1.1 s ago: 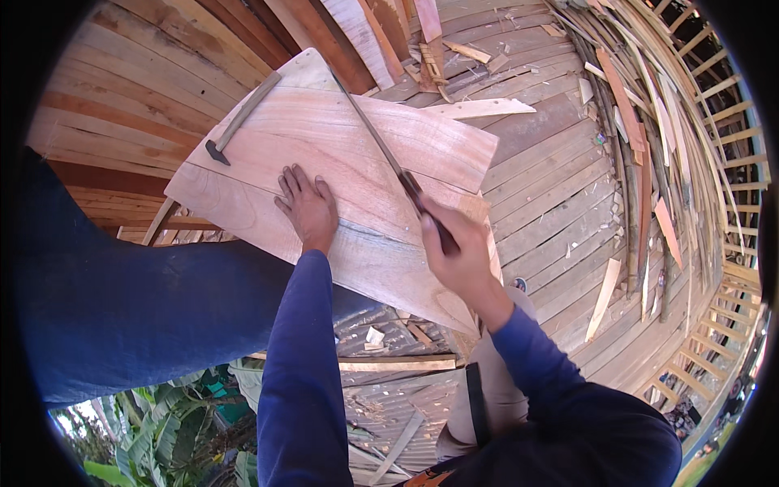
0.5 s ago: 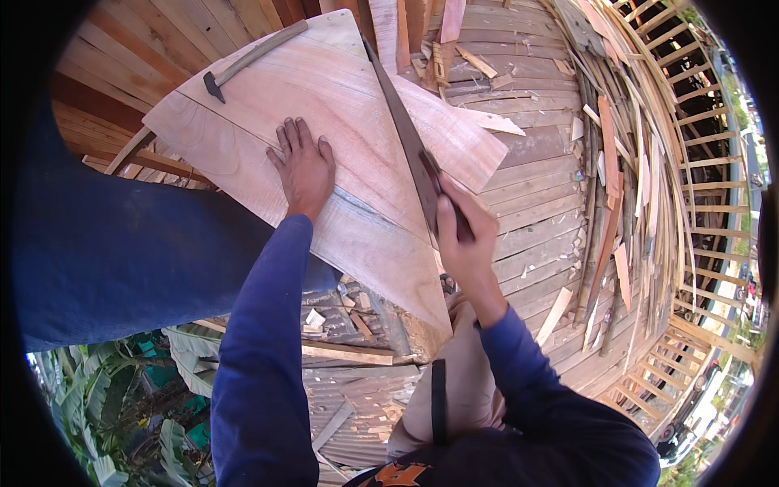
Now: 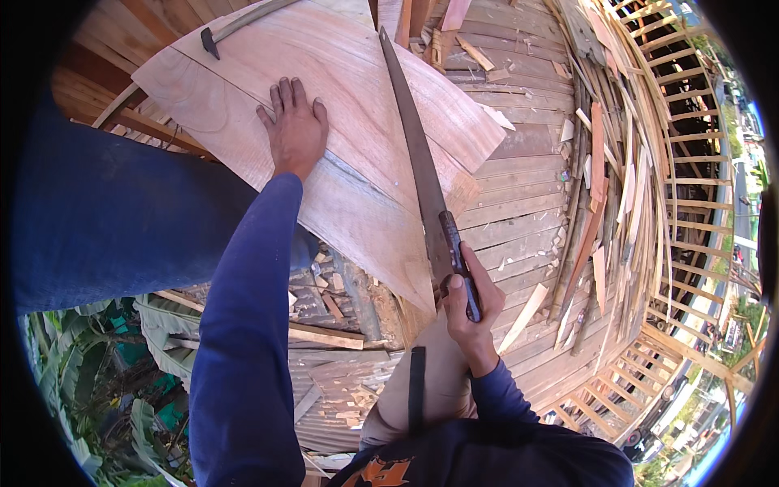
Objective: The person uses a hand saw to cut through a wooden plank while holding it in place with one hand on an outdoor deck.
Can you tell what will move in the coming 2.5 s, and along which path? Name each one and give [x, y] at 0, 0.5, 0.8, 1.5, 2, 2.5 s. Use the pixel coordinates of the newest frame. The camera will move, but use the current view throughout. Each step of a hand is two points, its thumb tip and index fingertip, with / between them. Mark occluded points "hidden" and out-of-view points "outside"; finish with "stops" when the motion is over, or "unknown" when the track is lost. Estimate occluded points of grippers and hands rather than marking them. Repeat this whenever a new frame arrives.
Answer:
hand saw with dark handle: [430, 195] [417, 103] [425, 193] [435, 151] [421, 142] [412, 131]
right hand: [455, 257]/[460, 230] [438, 152]/[446, 132] [449, 278]/[460, 252] [451, 236]/[463, 209] [436, 221]/[448, 195] [426, 221]/[440, 195]

